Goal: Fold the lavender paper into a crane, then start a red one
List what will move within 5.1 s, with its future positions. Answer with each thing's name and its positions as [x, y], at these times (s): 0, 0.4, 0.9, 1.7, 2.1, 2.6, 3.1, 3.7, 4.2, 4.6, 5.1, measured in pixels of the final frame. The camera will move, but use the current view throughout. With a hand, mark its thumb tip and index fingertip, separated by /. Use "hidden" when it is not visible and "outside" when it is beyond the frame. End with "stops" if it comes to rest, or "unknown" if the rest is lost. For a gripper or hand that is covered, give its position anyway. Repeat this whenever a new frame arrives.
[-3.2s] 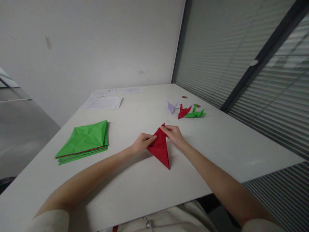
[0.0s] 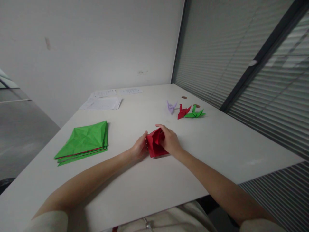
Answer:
red folded origami paper: [156, 144] [157, 141] [153, 142] [155, 139] [155, 140] [157, 141] [157, 142] [158, 141] [156, 141] [157, 138] [159, 133]
left hand: [147, 132]/[155, 137] [149, 132]/[156, 136] [145, 131]/[150, 133] [148, 129]/[150, 128] [150, 131]/[152, 130] [150, 131]/[152, 130] [149, 131]/[151, 130] [149, 131]/[151, 131] [151, 133]/[151, 132] [152, 134]/[153, 137] [152, 135]/[152, 137]
right hand: [159, 137]/[155, 126] [160, 134]/[159, 122] [155, 141]/[150, 139] [156, 138]/[153, 132] [161, 126]/[158, 125] [160, 128]/[159, 130] [159, 130]/[159, 131] [160, 129]/[159, 132] [158, 131]/[158, 133] [161, 127]/[161, 129] [163, 125]/[164, 127]

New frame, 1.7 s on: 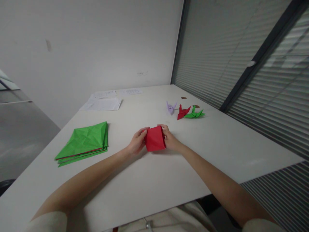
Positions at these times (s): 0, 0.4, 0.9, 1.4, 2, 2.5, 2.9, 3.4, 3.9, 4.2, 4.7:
red folded origami paper: [155, 139] [155, 140] [156, 141] [157, 142] [157, 141] [156, 141] [157, 138] [159, 134] [154, 138] [155, 142] [160, 140]
left hand: [148, 130]/[150, 128] [150, 131]/[152, 130] [149, 131]/[152, 130] [149, 131]/[151, 131] [149, 131]/[151, 131] [151, 133]/[151, 132] [152, 134]/[152, 137] [152, 135]/[152, 137] [152, 134]/[153, 134] [154, 137]/[154, 139] [152, 135]/[154, 138]
right hand: [156, 139]/[153, 132] [161, 126]/[158, 125] [159, 128]/[159, 131] [159, 130]/[158, 131] [160, 129]/[159, 132] [158, 131]/[158, 134] [161, 127]/[161, 129] [163, 125]/[164, 127] [158, 129]/[159, 131] [157, 132]/[158, 133] [160, 129]/[162, 131]

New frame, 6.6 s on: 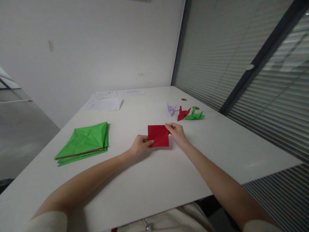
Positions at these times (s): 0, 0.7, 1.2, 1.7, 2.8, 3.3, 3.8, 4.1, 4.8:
red folded origami paper: [158, 136] [154, 128] [155, 131] [154, 133] [153, 134] [156, 148] [157, 147] [158, 150] [164, 137]
left hand: [156, 141]/[155, 142] [154, 139]/[153, 141] [149, 132]/[150, 129] [151, 135]/[151, 135] [147, 131]/[144, 135] [156, 137]/[150, 140] [155, 137]/[153, 142] [156, 139]/[153, 145] [149, 131]/[150, 135]
right hand: [164, 124]/[165, 130] [160, 130]/[163, 136] [162, 130]/[163, 136] [157, 136]/[154, 132] [162, 131]/[161, 133] [157, 136]/[154, 137] [158, 132]/[157, 134] [156, 135]/[156, 138] [166, 123]/[167, 127]

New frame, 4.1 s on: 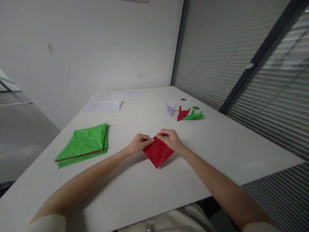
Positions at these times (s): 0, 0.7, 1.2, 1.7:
red folded origami paper: [157, 151] [164, 137] [158, 140] [158, 136]
left hand: [156, 140]/[153, 146] [149, 132]/[150, 135] [157, 145]/[157, 146] [155, 145]/[152, 147]
right hand: [156, 136]/[156, 139] [166, 124]/[167, 127] [162, 127]/[163, 130] [163, 126]/[162, 128]

